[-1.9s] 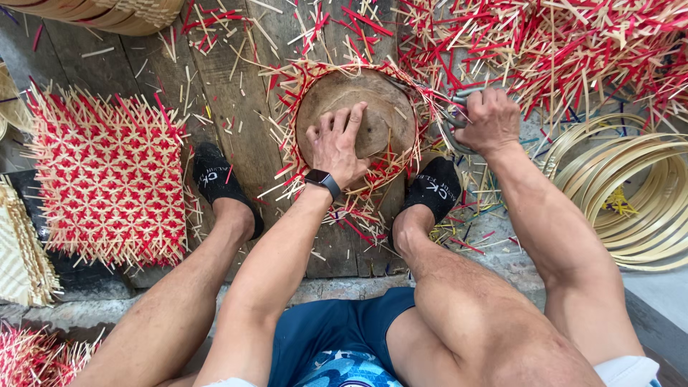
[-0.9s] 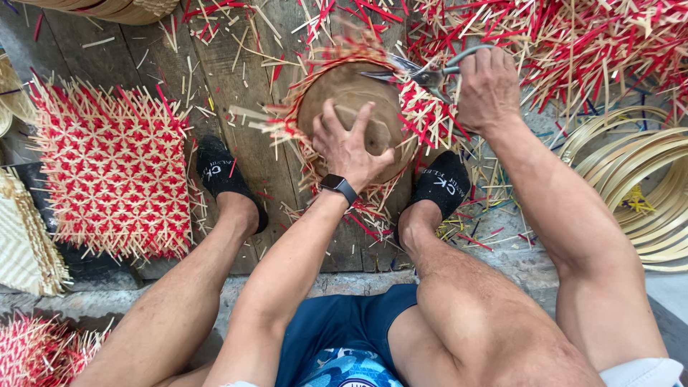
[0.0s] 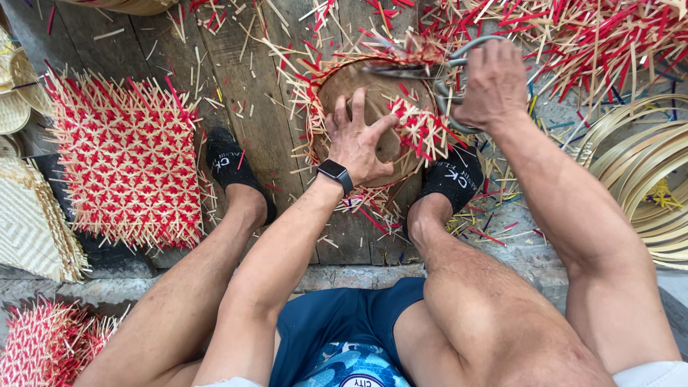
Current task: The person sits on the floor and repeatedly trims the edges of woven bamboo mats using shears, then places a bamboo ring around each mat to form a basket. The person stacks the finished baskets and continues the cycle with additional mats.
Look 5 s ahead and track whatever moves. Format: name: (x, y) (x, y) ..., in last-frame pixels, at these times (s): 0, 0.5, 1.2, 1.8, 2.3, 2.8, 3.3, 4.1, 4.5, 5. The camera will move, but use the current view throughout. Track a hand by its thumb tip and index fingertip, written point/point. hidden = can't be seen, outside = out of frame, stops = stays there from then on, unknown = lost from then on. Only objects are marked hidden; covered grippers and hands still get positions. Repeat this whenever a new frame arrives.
metal shears: (432, 73) (428, 72) (448, 81) (506, 99) (503, 92) (484, 117) (471, 94) (467, 83) (458, 78) (458, 78)
left hand: (387, 169)/(394, 119) (364, 181)/(392, 137) (382, 150)/(346, 91) (410, 142)/(439, 118) (415, 101)/(377, 49) (393, 134)/(342, 93) (394, 142)/(350, 90) (383, 161)/(380, 91) (373, 164)/(391, 98) (419, 144)/(337, 101)
right hand: (465, 87)/(488, 68) (465, 81)/(479, 71) (471, 86)/(488, 85) (520, 125)/(514, 124) (503, 131)/(527, 103) (478, 136)/(514, 120) (473, 117)/(504, 94) (486, 92)/(511, 79) (484, 86)/(504, 73) (480, 83)/(502, 43)

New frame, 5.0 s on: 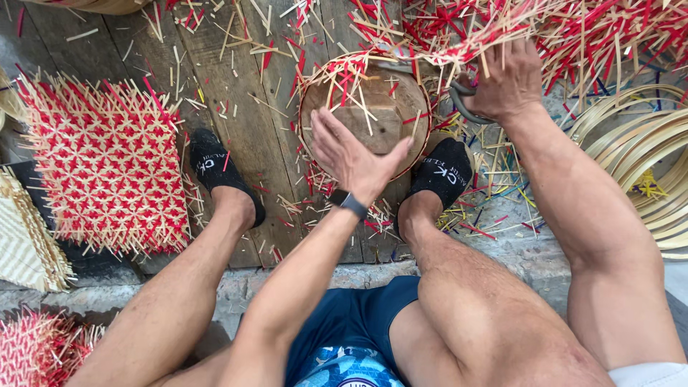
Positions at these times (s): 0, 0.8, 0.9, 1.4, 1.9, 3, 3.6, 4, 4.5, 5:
metal shears: (445, 73) (451, 72) (450, 73) (441, 66) (540, 41) (545, 64) stops
round wooden mold: (365, 118) (364, 122) (363, 121) (368, 120) (365, 121) (366, 124) (368, 105) (365, 106) (348, 108) (384, 96)
round red-patterned woven basket: (365, 119) (364, 123) (363, 122) (368, 121) (365, 122) (366, 124) (367, 105) (365, 105) (349, 107) (349, 85)
left hand: (408, 140)/(323, 99) (390, 162)/(352, 86) (386, 167)/(357, 85) (399, 146)/(350, 86) (385, 138)/(344, 75) (307, 95)/(303, 108) (319, 135)/(330, 132) (333, 148)/(339, 143) (324, 147)/(320, 128) (316, 110)/(308, 81)
right hand: (467, 78)/(489, 37) (483, 72)/(494, 64) (482, 71)/(494, 63) (456, 78)/(491, 59) (516, 63)/(550, 61) (427, 128)/(437, 119) (428, 135)/(421, 128) (424, 133)/(421, 128) (392, 150)/(410, 72) (400, 119)/(407, 89)

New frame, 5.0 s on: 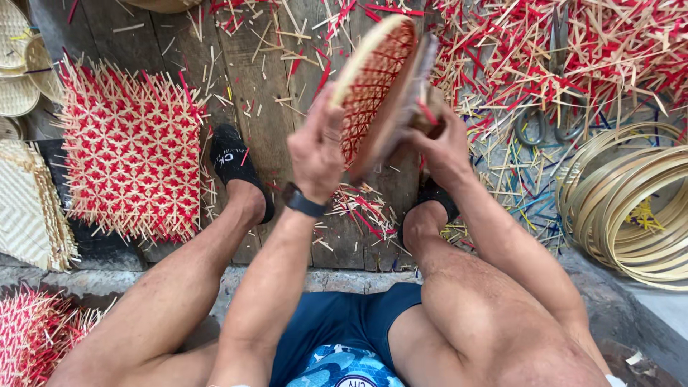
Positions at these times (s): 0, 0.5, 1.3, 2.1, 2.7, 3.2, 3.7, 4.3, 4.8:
round wooden mold: (400, 108) (395, 114) hidden (380, 107) (380, 107) (380, 107) (380, 107) (380, 107) hidden
round red-patterned woven basket: (371, 91) (288, 82) (362, 100) outside outside hidden hidden hidden hidden
square red woven bamboo mat: (132, 153) (132, 153) (132, 153) (132, 153) (132, 153) (132, 153) (140, 150) (128, 87) (388, 106)
left hand: (336, 113)/(330, 88) (186, 44)/(214, 50) (413, 173)/(412, 138) outside outside (293, 55)/(308, 33) (237, 155)/(174, 123) (159, 139)/(153, 141) (384, 195)/(399, 167)
right hand: (411, 133)/(420, 106) (439, 129)/(418, 126) (432, 159)/(430, 154) (445, 154)/(445, 148) (447, 154)/(446, 148) (454, 147)/(453, 141) (466, 141)/(466, 137) (461, 139)/(460, 137) (452, 122)/(462, 101)

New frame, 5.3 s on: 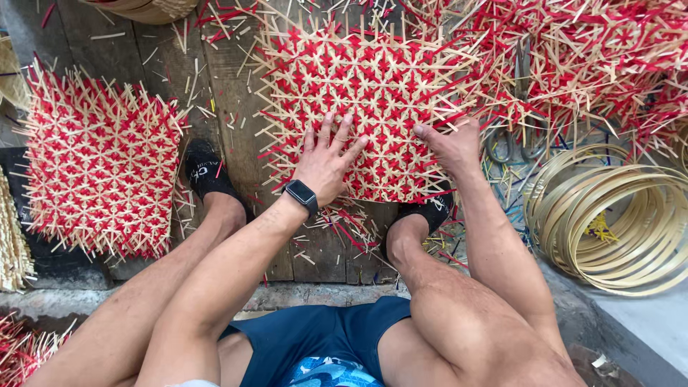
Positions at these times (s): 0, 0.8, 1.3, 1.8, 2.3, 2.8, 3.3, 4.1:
square red woven bamboo mat: (360, 113) (362, 119) (337, 95) (344, 94) (360, 123) stops
thin bamboo ring: hidden hidden (618, 226) (633, 233) outside (499, 103) (422, 99) (367, 107)
left hand: (345, 187)/(369, 136) (338, 187)/(356, 136) (320, 177)/(338, 128) (328, 162)/(339, 115) (358, 120)/(344, 69) (329, 48)/(372, 53) (282, 66)/(302, 106) (292, 95)/(286, 83)
right hand: (415, 129)/(426, 115) (424, 122)/(433, 114) (541, 236)/(554, 237) (572, 244)/(574, 240) (679, 242)/(670, 248) (673, 157)/(624, 141) (613, 4)/(565, 62) (441, 95)/(444, 82)

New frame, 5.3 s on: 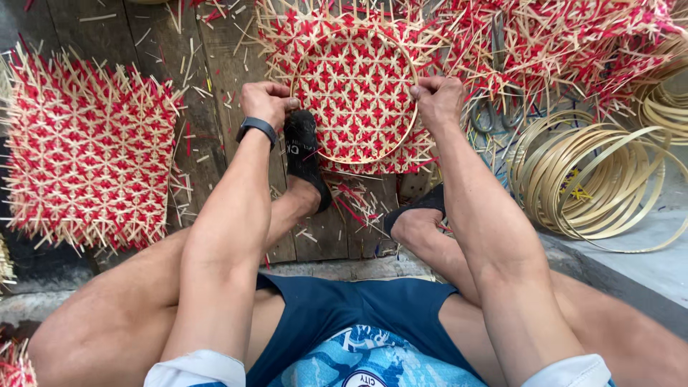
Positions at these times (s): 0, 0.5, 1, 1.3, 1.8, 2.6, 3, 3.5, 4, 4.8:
metal shears: (498, 81) (498, 81) (498, 81) (498, 81) (498, 81) (491, 97) (499, 179) outside (521, 62) (444, 113)
round wooden mold: hidden hidden hidden hidden hidden (337, 110) (330, 101) (327, 114) (332, 107) (351, 106)
square red woven bamboo mat: (353, 91) (356, 96) (362, 83) (354, 91) (356, 90) (342, 103) (336, 87) (332, 99) (337, 90) (356, 98)
pile of red and tan bamboo offcuts: (559, 45) (559, 45) (559, 45) (559, 45) (559, 45) (559, 45) (559, 45) outside outside hidden
right hand: (409, 81)/(414, 71) (401, 93)/(410, 71) (327, 168)/(333, 123) (386, 32)/(391, 72) (470, 13)/(479, 33) (472, 122)/(504, 101) (517, 193)/(515, 179) outside (516, 82)/(520, 73) (439, 133)/(461, 117)

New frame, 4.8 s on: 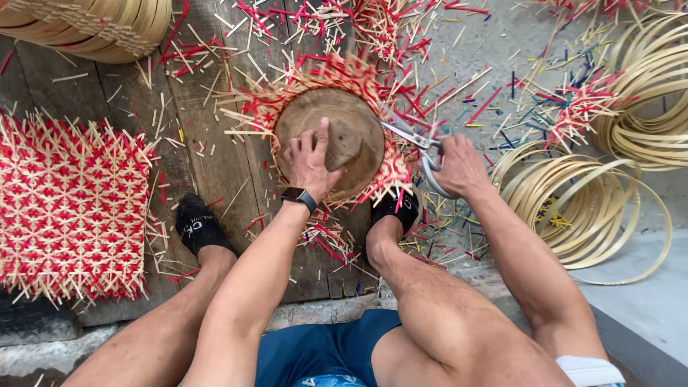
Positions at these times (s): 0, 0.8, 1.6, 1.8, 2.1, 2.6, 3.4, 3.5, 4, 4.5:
metal shears: (423, 144) (413, 127) (405, 123) (393, 125) (421, 135) (406, 129) (393, 121) (398, 123) (398, 133) (392, 122)
round wooden mold: (329, 143) (334, 149) (331, 150) (333, 152) (333, 152) (333, 158) stops
square red woven bamboo mat: (329, 140) (334, 147) (330, 152) (333, 154) (333, 154) (333, 160) stops
left hand: (342, 171)/(324, 114) (329, 186)/(339, 130) (354, 187)/(347, 144) (351, 194)/(351, 149) (350, 197)/(353, 152) (338, 208)/(356, 164) (349, 186)/(333, 130) (346, 189)/(337, 131) (351, 176)/(313, 130) (349, 185)/(323, 129)
right hand: (419, 165)/(440, 147) (416, 138)/(436, 126) (421, 133)/(437, 128) (400, 138)/(427, 120) (422, 148)/(449, 130) (424, 135)/(438, 130) (421, 127)/(427, 121) (421, 133)/(432, 124) (406, 151)/(429, 134) (418, 135)/(426, 122)

